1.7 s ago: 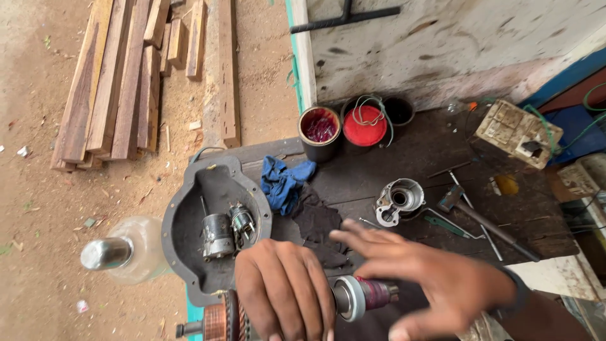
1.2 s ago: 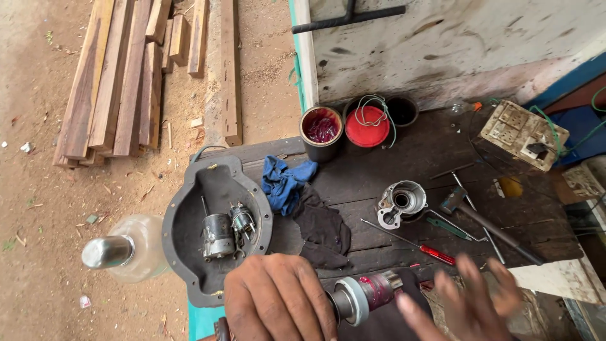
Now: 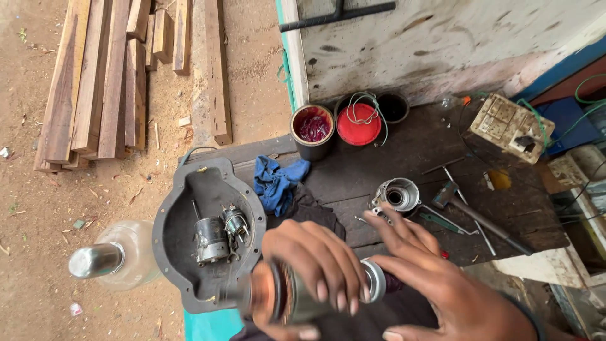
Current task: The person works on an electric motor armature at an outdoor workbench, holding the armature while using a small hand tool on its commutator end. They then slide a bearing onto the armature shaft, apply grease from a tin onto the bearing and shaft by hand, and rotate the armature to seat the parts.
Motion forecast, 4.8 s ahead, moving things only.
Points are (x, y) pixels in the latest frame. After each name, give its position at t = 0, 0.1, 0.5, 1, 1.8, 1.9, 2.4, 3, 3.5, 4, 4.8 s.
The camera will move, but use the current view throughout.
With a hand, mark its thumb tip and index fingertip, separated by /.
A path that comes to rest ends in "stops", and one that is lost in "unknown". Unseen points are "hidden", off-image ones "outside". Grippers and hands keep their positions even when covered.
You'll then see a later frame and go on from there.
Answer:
motor armature with copper commutator and pinion drive: (308, 289) (308, 271) (321, 232) (335, 279) (346, 223) (343, 218) (319, 239) (332, 246) (334, 247) (324, 227) (311, 225)
left hand: (288, 327)/(309, 302) (308, 318)/(314, 275) (336, 243)/(314, 198) (363, 293)/(340, 248) (360, 255)/(367, 215) (361, 238)/(359, 198) (335, 247)/(306, 209) (313, 263)/(333, 223) (320, 276)/(339, 241) (332, 242)/(321, 200) (312, 231)/(293, 199)
right hand: (386, 336)/(372, 262) (379, 326)/(379, 256) (356, 268)/(388, 231) (380, 258)/(380, 216) (409, 294)/(381, 231) (389, 285)/(388, 216) (351, 240)/(389, 204) (427, 295)/(373, 286) (427, 285)/(375, 264) (361, 275)/(390, 232) (345, 261)/(374, 222)

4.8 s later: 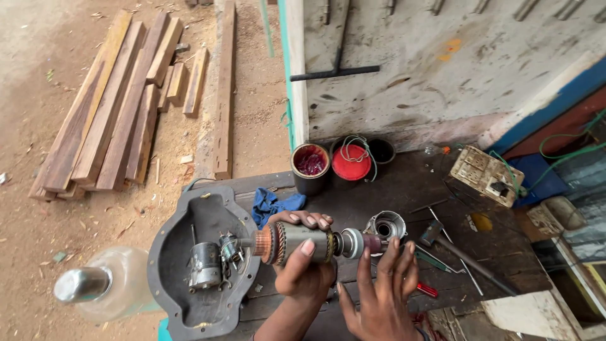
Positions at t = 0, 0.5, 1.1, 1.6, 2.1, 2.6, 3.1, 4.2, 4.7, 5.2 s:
motor armature with copper commutator and pinion drive: (308, 243) (310, 245) (315, 274) (331, 240) (379, 200) (390, 200) (389, 201) (395, 205) (396, 189) (429, 184)
left hand: (309, 249)/(293, 220) (308, 251)/(294, 220) (303, 294)/(318, 263) (330, 214)/(323, 211) (386, 192)/(374, 183) (402, 203)/(395, 190) (401, 206)/(395, 193) (415, 211)/(403, 197) (409, 190)/(393, 174) (434, 189)/(410, 164)
right hand: (338, 287)/(365, 248) (345, 285)/(373, 248) (381, 320)/(339, 297) (392, 294)/(398, 260) (415, 301)/(436, 270) (434, 283)/(451, 253) (433, 278)/(451, 249) (425, 213)/(466, 177) (433, 231)/(461, 185) (446, 218)/(465, 173)

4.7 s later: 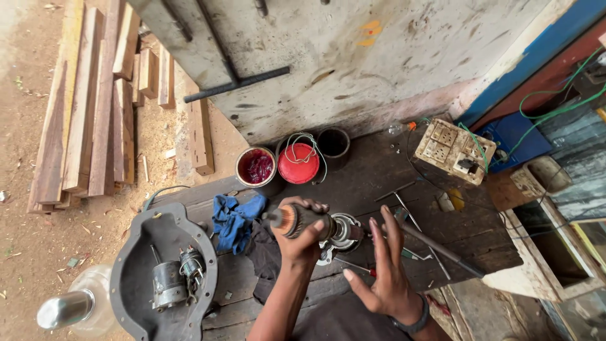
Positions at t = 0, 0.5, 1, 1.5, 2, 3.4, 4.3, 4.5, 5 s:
motor armature with copper commutator and pinion drive: (308, 224) (306, 244) (311, 304) (318, 323) (270, 311) (180, 307) (204, 319) (210, 316) (238, 306)
left hand: (321, 225)/(306, 206) (308, 253)/(289, 219) (318, 320)/(278, 284) outside/(310, 303) (289, 323)/(242, 300) (184, 322)/(153, 301) (198, 332)/(173, 302) (207, 330)/(180, 299) (214, 319)/(209, 276)
right hand: (349, 270)/(375, 218) (346, 267)/(356, 221) (373, 279)/(362, 251) (383, 319)/(363, 274) (387, 286)/(378, 274) (265, 251)/(252, 217) outside/(233, 290) (262, 328)/(231, 281) (328, 330)/(255, 296)

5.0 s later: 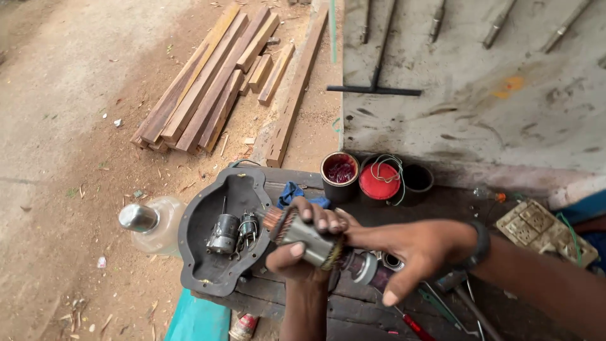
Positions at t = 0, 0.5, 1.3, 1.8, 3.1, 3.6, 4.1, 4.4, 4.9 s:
motor armature with copper commutator and pinion drive: (320, 247) (334, 216) (345, 237) (356, 237) (370, 236) (374, 229) (382, 227) (379, 237) (374, 243)
left hand: (299, 248)/(305, 214) (321, 210)/(320, 196) (313, 234)/(330, 206) (324, 229)/(343, 203) (350, 245)/(352, 208) (355, 225)/(354, 202) (360, 232)/(353, 205) (356, 249)/(349, 211) (351, 261)/(345, 215)
right hand: (397, 301)/(332, 249) (375, 263)/(367, 231) (395, 266)/(369, 226) (392, 313)/(385, 242) (385, 288)/(409, 235) (384, 303)/(415, 233) (393, 310)/(408, 254) (406, 301)/(425, 245) (401, 303)/(424, 229)

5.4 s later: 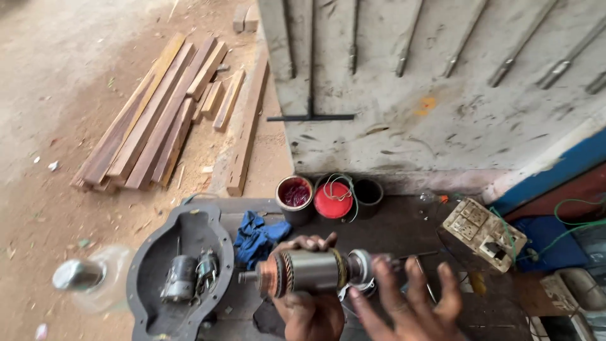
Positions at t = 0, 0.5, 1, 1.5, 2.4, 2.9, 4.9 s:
motor armature with copper commutator and pinion drive: (317, 271) (328, 274) (337, 270) (294, 282) (264, 320) (331, 282) (341, 294)
left hand: (290, 302)/(288, 243) (304, 300)/(308, 247) (347, 282)/(330, 243) (304, 275)/(294, 264) (248, 297)/(260, 299) (313, 259)/(333, 269) (319, 280)/(341, 286)
right hand: (366, 306)/(363, 271) (366, 316)/(378, 259) (373, 299)/(369, 271) (363, 207)/(359, 201) (299, 222)/(284, 194) (329, 300)/(368, 246) (328, 307)/(362, 254)

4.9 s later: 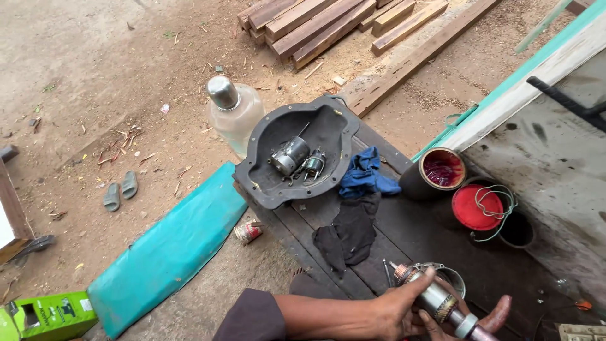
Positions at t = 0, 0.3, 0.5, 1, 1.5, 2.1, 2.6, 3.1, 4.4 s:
motor armature with copper commutator and pinion drive: (442, 303) (443, 313) (450, 315) (473, 330) (488, 323) (433, 306) (394, 283) (372, 256) (357, 262)
left hand: (427, 272)/(438, 292) (430, 291)/(439, 308) (428, 295)/(439, 313) (427, 312)/(432, 314) outside/(454, 308) (418, 328)/(435, 304) (390, 315)/(397, 298) (357, 277)/(380, 269) (344, 285)/(361, 286)
right hand: (428, 306)/(503, 294) (426, 340)/(478, 319) unknown

